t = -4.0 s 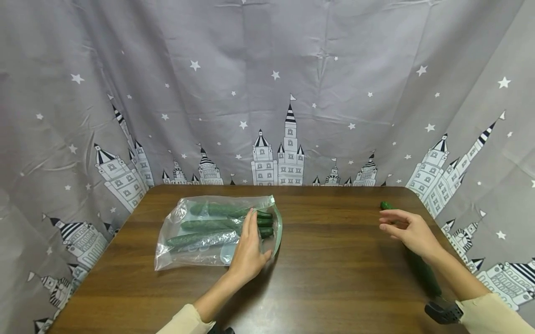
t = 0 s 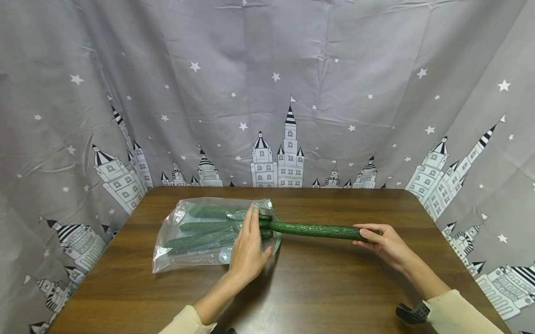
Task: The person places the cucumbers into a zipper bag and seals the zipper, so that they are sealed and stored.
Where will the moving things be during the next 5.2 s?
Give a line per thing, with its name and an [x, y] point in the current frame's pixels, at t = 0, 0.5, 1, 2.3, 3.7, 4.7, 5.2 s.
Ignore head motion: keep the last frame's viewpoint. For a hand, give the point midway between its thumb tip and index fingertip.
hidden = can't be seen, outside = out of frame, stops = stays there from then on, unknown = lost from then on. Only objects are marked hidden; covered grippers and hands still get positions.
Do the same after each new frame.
long green cucumber: [313, 230] [278, 225] [262, 222] [241, 220] [232, 224] [220, 225] [219, 225]
right hand: [345, 229] [310, 223] [293, 218] [269, 215] [266, 219] [249, 224] [266, 220]

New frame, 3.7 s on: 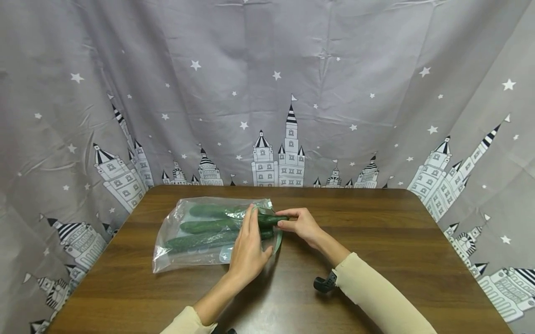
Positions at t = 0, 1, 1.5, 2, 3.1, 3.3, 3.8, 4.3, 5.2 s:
long green cucumber: [232, 224] [220, 224] [219, 224] [219, 224] [219, 224] [219, 224] hidden hidden hidden
left hand: [255, 228] [256, 228] [256, 230] [266, 242] [278, 244] [266, 229] [245, 207] [244, 192] [260, 183]
right hand: [267, 219] [249, 223] [266, 220] [286, 210] [284, 206] [280, 201] [269, 206] [267, 212] [269, 214]

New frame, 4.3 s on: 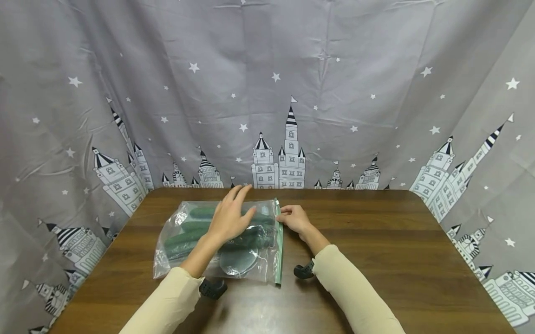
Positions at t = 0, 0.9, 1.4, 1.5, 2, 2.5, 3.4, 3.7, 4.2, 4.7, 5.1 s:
left hand: [244, 195] [260, 185] [264, 198] [265, 201] [264, 203] [263, 201] stops
right hand: [267, 215] [269, 217] [270, 216] [270, 216] [270, 216] [266, 203] [267, 214] [267, 217] [269, 226] [270, 231] [270, 237]

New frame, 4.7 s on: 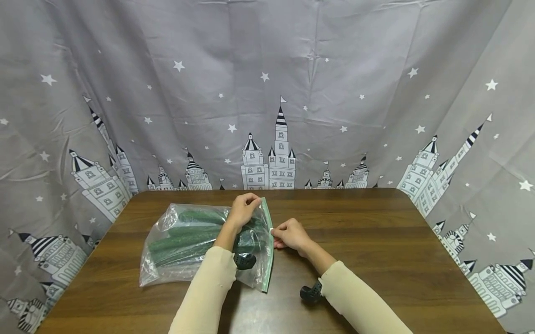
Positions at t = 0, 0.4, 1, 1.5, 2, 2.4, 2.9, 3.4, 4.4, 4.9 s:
right hand: [261, 233] [261, 239] [261, 246] [261, 246] [261, 248] [261, 251] [260, 255] [260, 259] [259, 267] [260, 275]

